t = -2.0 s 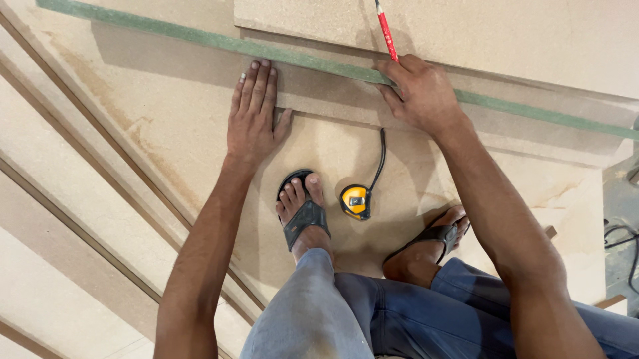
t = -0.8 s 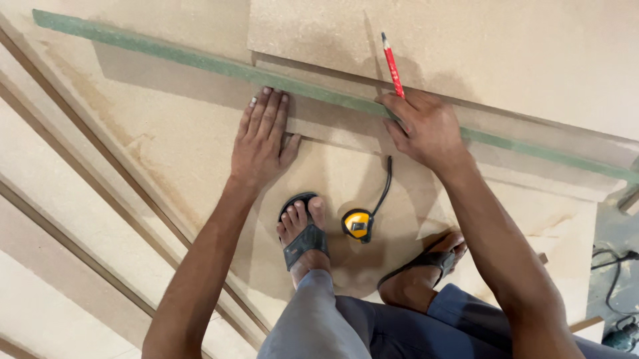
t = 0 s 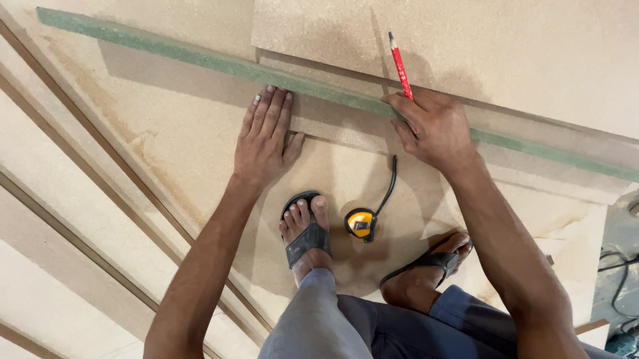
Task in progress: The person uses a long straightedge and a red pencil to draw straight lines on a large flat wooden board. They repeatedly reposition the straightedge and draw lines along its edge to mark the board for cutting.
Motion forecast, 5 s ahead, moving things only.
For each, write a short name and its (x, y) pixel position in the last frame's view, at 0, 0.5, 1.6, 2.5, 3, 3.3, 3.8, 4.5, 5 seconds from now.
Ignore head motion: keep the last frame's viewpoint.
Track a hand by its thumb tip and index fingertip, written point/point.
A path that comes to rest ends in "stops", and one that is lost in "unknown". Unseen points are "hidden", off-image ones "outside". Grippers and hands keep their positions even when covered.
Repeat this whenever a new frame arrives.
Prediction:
red pencil: (401, 72) (403, 69) (404, 71) (403, 67) (403, 69) (488, 32) outside outside outside
right hand: (394, 122)/(389, 101) (392, 122)/(387, 101) (393, 122)/(390, 99) (391, 122)/(390, 97) (390, 122)/(390, 98) (452, 87)/(461, 69) outside (634, 129)/outside (625, 131)/(638, 137)

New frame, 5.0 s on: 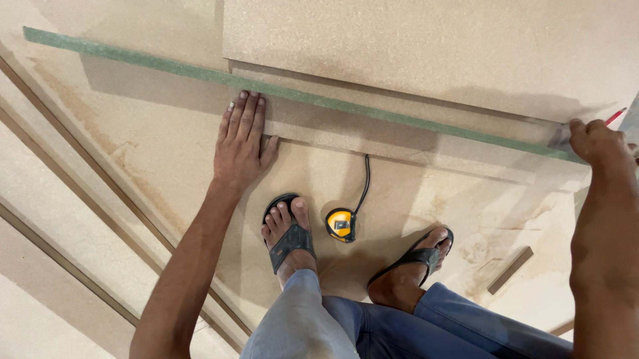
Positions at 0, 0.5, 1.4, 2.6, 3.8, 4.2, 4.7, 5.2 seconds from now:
long green straightedge board: (329, 104) (328, 104) (328, 103) (324, 102) (321, 99) (323, 102) (329, 102) (351, 109)
red pencil: (612, 119) (603, 124) (601, 124) (255, 36) (239, 29) (242, 28) (497, 82) (523, 190)
left hand: (276, 136)/(259, 100) (276, 136)/(259, 100) (276, 136)/(258, 100) (276, 138)/(259, 99) (276, 138)/(258, 99) (249, 131)/(240, 105) (239, 110)/(238, 81) (290, 122)/(306, 100)
right hand: (573, 121)/(587, 127) (570, 121)/(585, 128) (570, 122)/(580, 130) (257, 76)/(251, 52) (235, 66)/(240, 65) (240, 61)/(247, 65) (469, 74)/(472, 67) (533, 177)/(530, 178)

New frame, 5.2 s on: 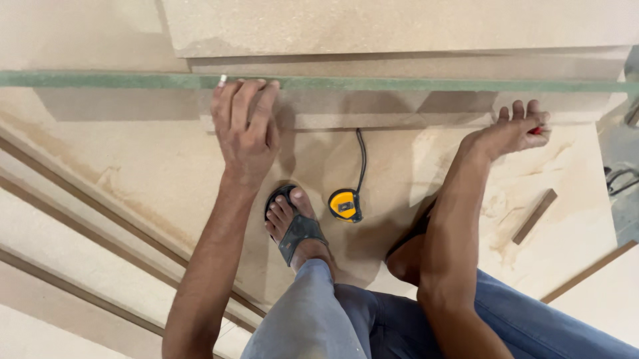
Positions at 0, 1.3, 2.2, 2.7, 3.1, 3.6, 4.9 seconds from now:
long green straightedge board: (324, 84) (318, 83) (289, 82) (273, 85) (288, 85) stops
red pencil: (535, 131) hidden (279, 43) stops
left hand: (263, 112)/(272, 85) (278, 126)/(282, 103) (253, 130)/(239, 99) stops
right hand: (544, 115)/(541, 115) (572, 99)/(580, 84) (288, 98)/(276, 68) (286, 92)/(273, 69) stops

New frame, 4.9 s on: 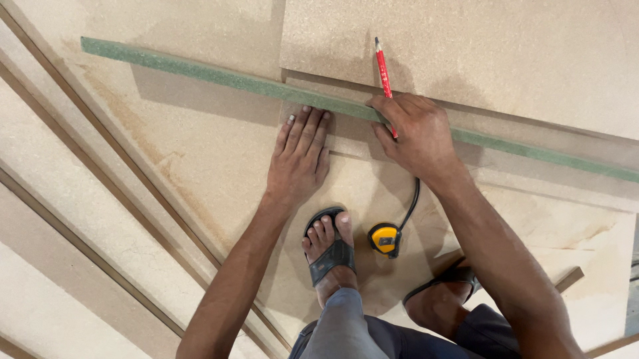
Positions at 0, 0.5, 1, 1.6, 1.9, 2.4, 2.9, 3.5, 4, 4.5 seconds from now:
long green straightedge board: (369, 114) (370, 114) (374, 114) (376, 115) (373, 115) (371, 115) (373, 114) (381, 116) stops
red pencil: (385, 83) (386, 84) (413, 83) (431, 94) (435, 88) (420, 90) (423, 85) (467, 72) (426, 83) (397, 82)
left hand: (325, 149)/(323, 115) (326, 149)/(324, 115) (326, 149)/(323, 114) (325, 149)/(323, 115) (325, 148)/(323, 115) (325, 148)/(323, 115) (326, 148)/(323, 115) (346, 142)/(356, 109) (352, 139)/(363, 113) (354, 133)/(362, 112)
right hand: (373, 125)/(374, 104) (373, 124)/(374, 104) (397, 133)/(399, 104) (414, 136)/(418, 111) (407, 136)/(417, 106) (402, 132)/(408, 110) (401, 134)/(410, 105) (461, 73)/(451, 50) (416, 92)/(412, 81) (390, 93)/(384, 83)

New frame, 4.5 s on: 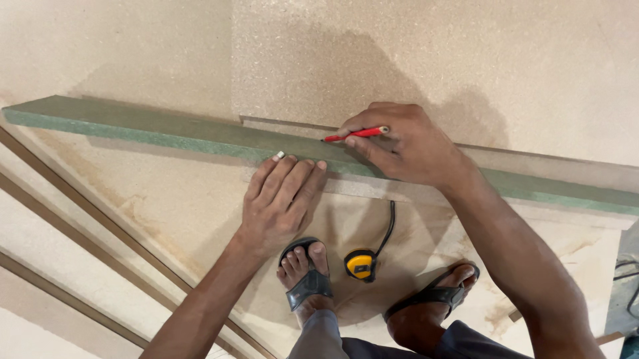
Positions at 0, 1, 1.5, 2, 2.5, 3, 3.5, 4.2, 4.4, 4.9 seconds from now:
red pencil: (356, 135) (333, 128) (275, 126) (300, 130) (294, 128) (292, 126) (272, 127) (305, 130) (266, 129) (333, 139)
right hand: (349, 146)/(342, 135) (324, 137)/(319, 130) (272, 135)/(261, 126) (297, 140)/(286, 131) (285, 139)/(269, 129) (284, 137)/(268, 127) (269, 137)/(254, 126) (301, 143)/(286, 132) (265, 139)/(249, 125) (330, 151)/(315, 136)

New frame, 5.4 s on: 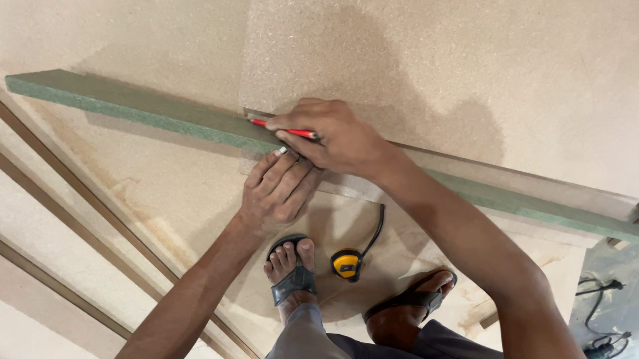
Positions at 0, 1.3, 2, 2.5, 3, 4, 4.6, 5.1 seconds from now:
long green straightedge board: (339, 163) (382, 184) (508, 204) (463, 172) (422, 192) (420, 226) (467, 240) (467, 240)
red pencil: (283, 128) (347, 137) (328, 77) (559, 79) (572, 189) (544, 221) (390, 248) (612, 202)
left hand: (313, 177)/(318, 166) (309, 175)/(327, 158) (349, 154)/(347, 128) (303, 123)/(304, 84) (267, 146)/(276, 134) (307, 200)/(305, 181) (449, 225)/(479, 211) (523, 271)/(530, 234)
right hand: (283, 140)/(268, 124) (341, 143)/(333, 134) (313, 86)/(301, 70) (568, 85)/(567, 71) (516, 225)/(547, 199) (493, 235)/(524, 219) (348, 299)/(364, 263) (584, 197)/(611, 173)

